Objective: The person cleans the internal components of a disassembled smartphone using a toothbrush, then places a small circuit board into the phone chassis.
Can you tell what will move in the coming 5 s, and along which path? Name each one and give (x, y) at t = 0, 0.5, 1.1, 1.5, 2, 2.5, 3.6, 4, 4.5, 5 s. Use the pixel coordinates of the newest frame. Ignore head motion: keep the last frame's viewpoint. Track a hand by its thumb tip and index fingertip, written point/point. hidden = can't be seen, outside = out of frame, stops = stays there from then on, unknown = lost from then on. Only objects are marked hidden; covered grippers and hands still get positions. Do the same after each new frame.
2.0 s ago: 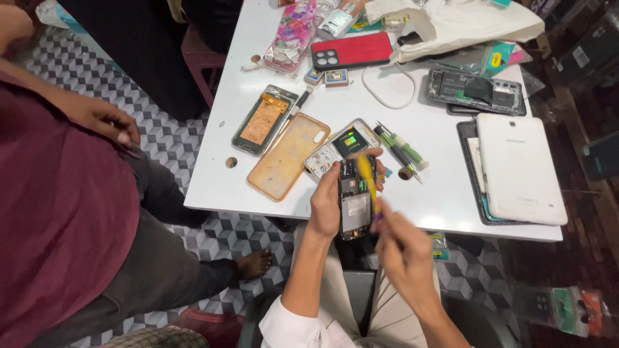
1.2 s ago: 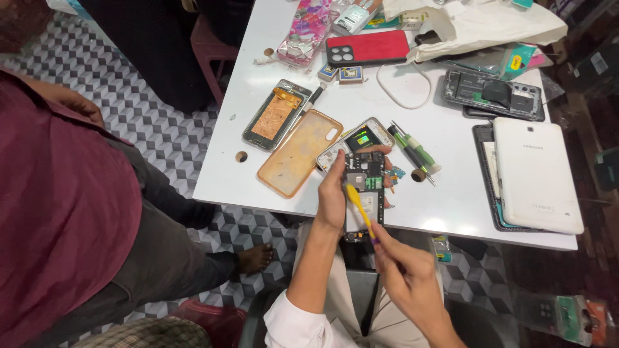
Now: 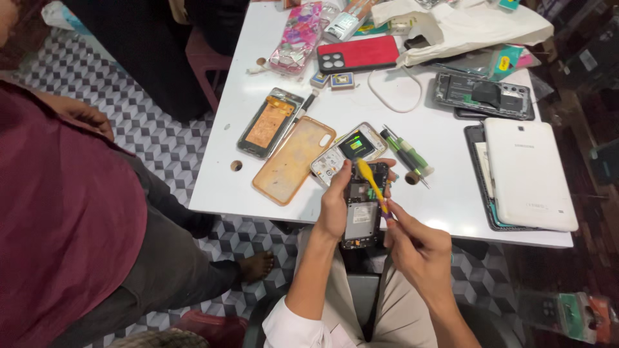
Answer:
yellow and purple toothbrush: (382, 201) (374, 224) (384, 211) (381, 213) (380, 218) (382, 224) (377, 236) (406, 243) (373, 271) (378, 262)
left hand: (343, 158)/(390, 161) (336, 155)/(385, 157) (342, 156)/(390, 160) (342, 155)/(391, 159) (340, 154)/(387, 156) (342, 158)/(385, 159) (342, 164)/(391, 169) (347, 160)/(394, 166) (350, 163)/(393, 170) (353, 166)/(397, 173)
right hand: (393, 230)/(390, 207) (389, 238)/(383, 222) (396, 235)/(391, 219) (392, 232)/(388, 215) (390, 234)/(383, 220) (392, 241)/(386, 227) (387, 251)/(384, 235) (394, 244)/(395, 236) (368, 225)/(388, 231) (371, 219)/(388, 228)

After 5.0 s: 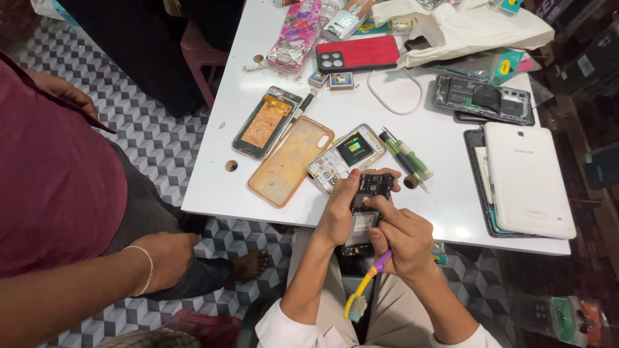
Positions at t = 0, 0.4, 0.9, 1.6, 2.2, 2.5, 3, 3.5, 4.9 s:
yellow and purple toothbrush: (374, 269) (421, 279) (480, 206) (421, 248) (383, 250) (385, 268) (384, 274) (372, 275) (393, 226)
left hand: (351, 170)/(394, 178) (346, 168)/(391, 176) (339, 166)/(387, 171) (342, 167)/(386, 173) (346, 170)/(390, 176) (346, 171)/(390, 177) (346, 170)/(392, 178) (353, 174)/(396, 181) (334, 164)/(383, 164)
right hand: (368, 224)/(384, 233) (402, 233)/(393, 239) (406, 233)/(417, 202) (367, 221)/(374, 201) (367, 220)/(375, 210) (367, 218)/(370, 207) (370, 222)/(382, 220) (368, 221)/(389, 219) (395, 226)/(392, 212)

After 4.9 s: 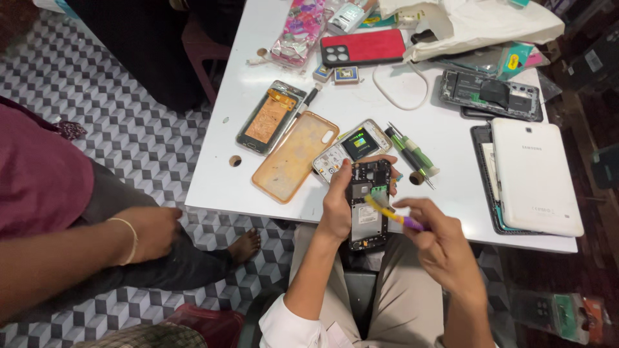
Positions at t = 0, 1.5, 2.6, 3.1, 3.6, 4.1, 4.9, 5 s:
yellow and purple toothbrush: (400, 219) (410, 218) (417, 150) (370, 216) (361, 230) (374, 197) (364, 214) (360, 230)
black opened smartphone chassis: (368, 206) (368, 202) (375, 205) (361, 200) (356, 198) (360, 204) (356, 200) (354, 198)
left hand: (342, 156)/(392, 157) (342, 156)/(390, 157) (355, 161)/(401, 167) (330, 149)/(381, 162) (330, 151)/(373, 152) (339, 153)/(387, 157) (334, 151)/(383, 143) (331, 147)/(380, 139)
right hand: (403, 220)/(399, 206) (407, 236)/(416, 226) (371, 190)/(385, 165) (385, 241)/(385, 216) (368, 250)/(368, 233) (380, 234)/(381, 214) (368, 244)/(368, 227) (366, 251)/(365, 232)

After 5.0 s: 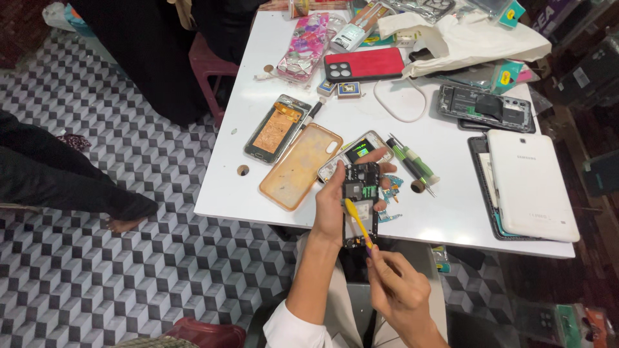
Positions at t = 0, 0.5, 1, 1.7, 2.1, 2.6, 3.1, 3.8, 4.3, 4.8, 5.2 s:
yellow and purple toothbrush: (367, 237) (377, 225) (396, 209) (387, 219) (383, 224) (396, 226) (393, 231) (404, 225) (411, 218) (388, 220) (397, 219)
black opened smartphone chassis: (360, 206) (361, 204) (370, 206) (371, 211) (374, 214) (374, 215) (376, 215) (377, 216) (375, 212) (373, 212) (371, 208)
left hand: (337, 158)/(383, 149) (340, 159)/(387, 153) (348, 162)/(395, 155) (354, 168)/(401, 166) (333, 170)/(406, 166) (333, 172)/(406, 166) (336, 171)/(404, 165) (355, 165)/(406, 170) (350, 165)/(402, 169) (351, 165)/(399, 172) (345, 165)/(393, 169)
right hand: (372, 257)/(371, 239) (382, 253)/(383, 237) (398, 232)/(403, 216) (389, 244)/(391, 230) (387, 244)/(388, 232) (397, 247)/(402, 232) (396, 250)/(399, 235) (402, 246)/(406, 230) (410, 244)/(415, 228) (398, 257)/(392, 236) (401, 253)/(400, 231)

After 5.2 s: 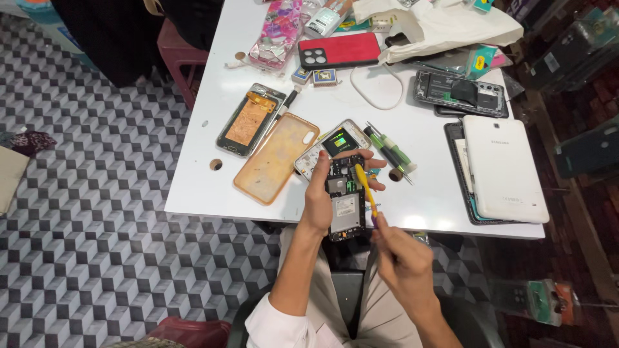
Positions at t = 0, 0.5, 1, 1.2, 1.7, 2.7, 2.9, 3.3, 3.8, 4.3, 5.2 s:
yellow and purple toothbrush: (373, 207) (363, 220) (367, 207) (373, 217) (424, 160) (423, 162) (422, 162) (420, 169) (352, 227) (349, 227) (345, 228)
left hand: (319, 154)/(368, 157) (319, 152)/(366, 153) (323, 155)/(373, 161) (321, 152)/(370, 154) (329, 159)/(368, 148) (339, 163)/(383, 162) (338, 158)/(382, 162) (321, 144)/(373, 149) (318, 150)/(366, 148) stops
right hand: (378, 241)/(376, 219) (364, 243)/(366, 218) (370, 239)/(373, 216) (376, 243)/(380, 219) (372, 182)/(392, 172) (373, 180)/(396, 188) (377, 178)/(391, 185) (383, 179)/(381, 162) (345, 201)/(353, 168) stops

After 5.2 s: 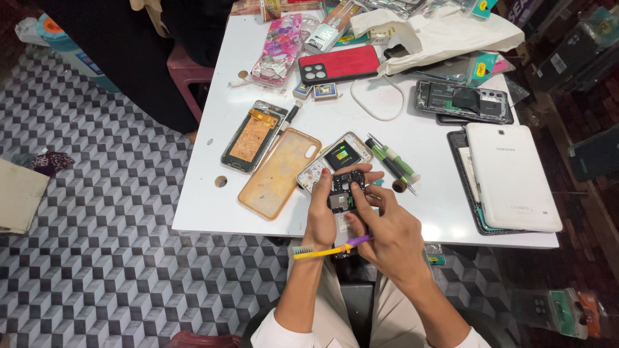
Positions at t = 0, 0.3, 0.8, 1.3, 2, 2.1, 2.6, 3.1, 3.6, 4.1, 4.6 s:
yellow and purple toothbrush: (346, 247) (350, 256) (351, 254) (362, 243) (375, 215) (377, 226) (387, 216) (387, 213) (386, 221) (379, 219) (358, 225)
left hand: (319, 170)/(366, 168) (320, 171)/(369, 168) (323, 171)/(370, 169) (317, 168)/(363, 163) (309, 167)/(359, 160) (307, 165)/(355, 156) (316, 170)/(366, 166) (319, 173)/(370, 169) (316, 170)/(364, 168) (315, 171)/(370, 166) (310, 171)/(376, 170)
right hand: (346, 217)/(353, 185) (352, 215)/(362, 189) (353, 215)/(360, 190) (361, 225)/(365, 200) (393, 244)/(381, 216) (393, 248)/(383, 225) (398, 239)/(394, 213) (397, 243)/(393, 220) (394, 246)/(390, 224) (387, 246)/(382, 223) (367, 251)/(363, 227)

